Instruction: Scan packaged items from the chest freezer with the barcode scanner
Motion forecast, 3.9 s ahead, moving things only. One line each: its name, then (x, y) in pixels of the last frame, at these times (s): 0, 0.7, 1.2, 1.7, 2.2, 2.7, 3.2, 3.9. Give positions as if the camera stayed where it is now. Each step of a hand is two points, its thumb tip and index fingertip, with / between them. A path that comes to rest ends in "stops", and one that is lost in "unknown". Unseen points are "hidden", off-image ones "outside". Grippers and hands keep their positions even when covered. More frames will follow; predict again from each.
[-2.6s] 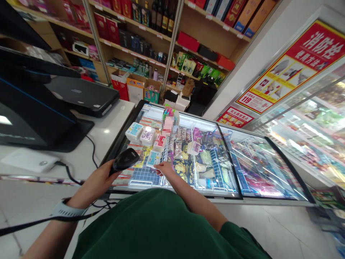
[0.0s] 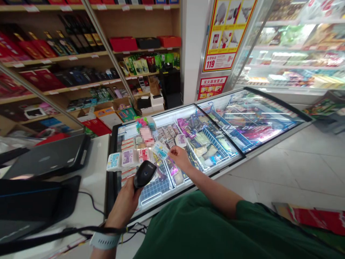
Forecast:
black barcode scanner: (144, 175) (130, 181) (119, 189) (119, 190) (114, 200) (116, 198) (130, 184) (145, 174)
clear packet with blue label: (161, 150) (175, 146) (180, 140) stops
clear packet with yellow label: (149, 174) (149, 174) (149, 174) (149, 174) (149, 174) (156, 167) (163, 159) (165, 153)
left hand: (142, 185)/(141, 178) (130, 191)/(126, 185) (119, 197)/(117, 195) (120, 200)/(117, 197) (116, 210)/(112, 206) (117, 208)/(114, 205) (129, 194)/(127, 188) (143, 184)/(141, 179)
right hand: (169, 154)/(170, 154) (180, 148)/(182, 150) (184, 142)/(186, 145) unknown

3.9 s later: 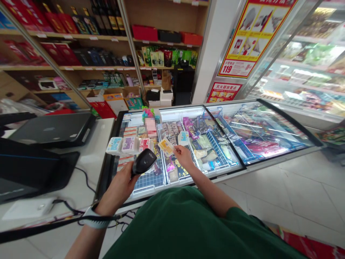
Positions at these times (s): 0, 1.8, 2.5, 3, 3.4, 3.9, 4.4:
black barcode scanner: (144, 163) (131, 169) (116, 180) (113, 181) (117, 179) (119, 176) (130, 170)
clear packet with yellow label: (167, 147) hidden (184, 136) stops
clear packet with blue label: (146, 165) (146, 165) (146, 165) (146, 165) (150, 163) (152, 164) (163, 152)
left hand: (140, 172)/(139, 167) (129, 179)/(127, 173) (113, 191)/(111, 184) (111, 192)/(110, 186) (115, 190)/(113, 183) (117, 188)/(115, 181) (127, 180)/(126, 173)

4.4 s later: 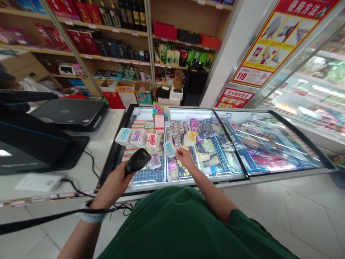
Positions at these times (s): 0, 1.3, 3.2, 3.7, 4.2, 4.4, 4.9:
black barcode scanner: (137, 161) (152, 158) (119, 171) (124, 169) (133, 163) (138, 161) (149, 159)
clear packet with blue label: (170, 149) (171, 146) (192, 137) stops
clear packet with purple label: (155, 161) (155, 161) (155, 161) (158, 160) (168, 152) (171, 148) (171, 147)
left hand: (134, 170)/(133, 164) (148, 167)/(147, 161) (117, 181)/(115, 175) (121, 178)/(120, 172) (130, 172)/(128, 167) (134, 170)/(133, 163) (145, 168)/(144, 161)

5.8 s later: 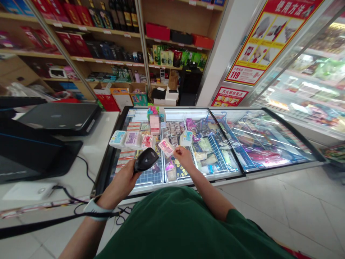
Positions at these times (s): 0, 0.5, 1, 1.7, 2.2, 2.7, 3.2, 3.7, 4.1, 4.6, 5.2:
black barcode scanner: (146, 160) (144, 159) (139, 163) (124, 169) (118, 173) (118, 172) (122, 171) (126, 169) (127, 169) (132, 165) (149, 160)
clear packet with purple label: (167, 147) (171, 144) (189, 136) stops
clear packet with yellow label: (148, 160) (148, 160) (148, 160) (148, 160) (148, 160) (154, 159) (159, 159) (159, 159) (159, 159) (166, 156) (170, 148)
left hand: (143, 169)/(142, 163) (141, 169)/(140, 163) (136, 172)/(134, 166) (122, 179)/(121, 173) (115, 183)/(114, 176) (115, 183)/(114, 176) (119, 181)/(118, 174) (123, 179)/(122, 173) (124, 178)/(123, 172) (129, 175)/(129, 168) (145, 169)/(144, 161)
right hand: (174, 153)/(174, 152) (178, 149)/(178, 150) (191, 142)/(191, 144) (171, 155)/(171, 158) (141, 166)/(155, 158) unknown

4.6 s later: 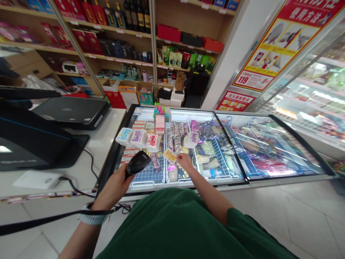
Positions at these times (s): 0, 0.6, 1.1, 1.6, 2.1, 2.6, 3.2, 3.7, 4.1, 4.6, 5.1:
black barcode scanner: (137, 163) (154, 159) (155, 160) (152, 159) (145, 162) (132, 166) (127, 168) (131, 165) (143, 159) (151, 157) (152, 158)
clear packet with yellow label: (170, 156) (174, 149) (174, 149) (182, 142) (195, 137) stops
clear packet with red label: (153, 141) (153, 141) (153, 141) (153, 141) (153, 141) (153, 141) (153, 141) (159, 141) (169, 142) (171, 145) (171, 145)
left hand: (135, 173)/(134, 165) (151, 168)/(150, 160) (151, 168)/(151, 161) (149, 169)/(148, 162) (142, 170)/(141, 165) (130, 175)/(128, 169) (124, 177)/(123, 172) (129, 174)/(128, 168) (141, 168)/(139, 161) (147, 167)/(146, 163) (148, 167)/(147, 161)
right hand: (178, 158)/(176, 159) (182, 153)/(181, 152) (182, 154)/(181, 152) (187, 148)/(187, 148) (197, 142)/(197, 146) (173, 147)/(175, 152) (151, 147)/(157, 149) (163, 145)/(165, 147) (174, 147)/(176, 148) (178, 151)/(180, 150) (177, 151)/(179, 150)

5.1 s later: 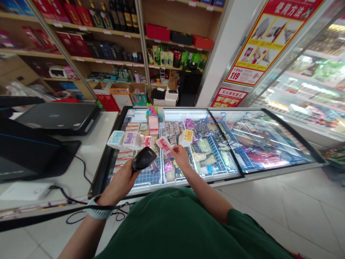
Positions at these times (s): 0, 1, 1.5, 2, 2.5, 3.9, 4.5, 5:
black barcode scanner: (144, 159) (133, 165) (123, 171) (125, 168) (142, 160) (131, 167) (122, 172) (122, 172)
clear packet with red label: (164, 145) (173, 142) (173, 142) (173, 142) (173, 142) hidden hidden hidden
clear packet with red label: (147, 142) (147, 142) (147, 142) (152, 144) (158, 148) (173, 141) stops
left hand: (140, 169)/(139, 163) (130, 174)/(129, 167) (120, 180)/(119, 174) (123, 178)/(122, 171) (138, 170)/(137, 163) (128, 176)/(127, 169) (120, 181)/(118, 176) (119, 181)/(118, 177)

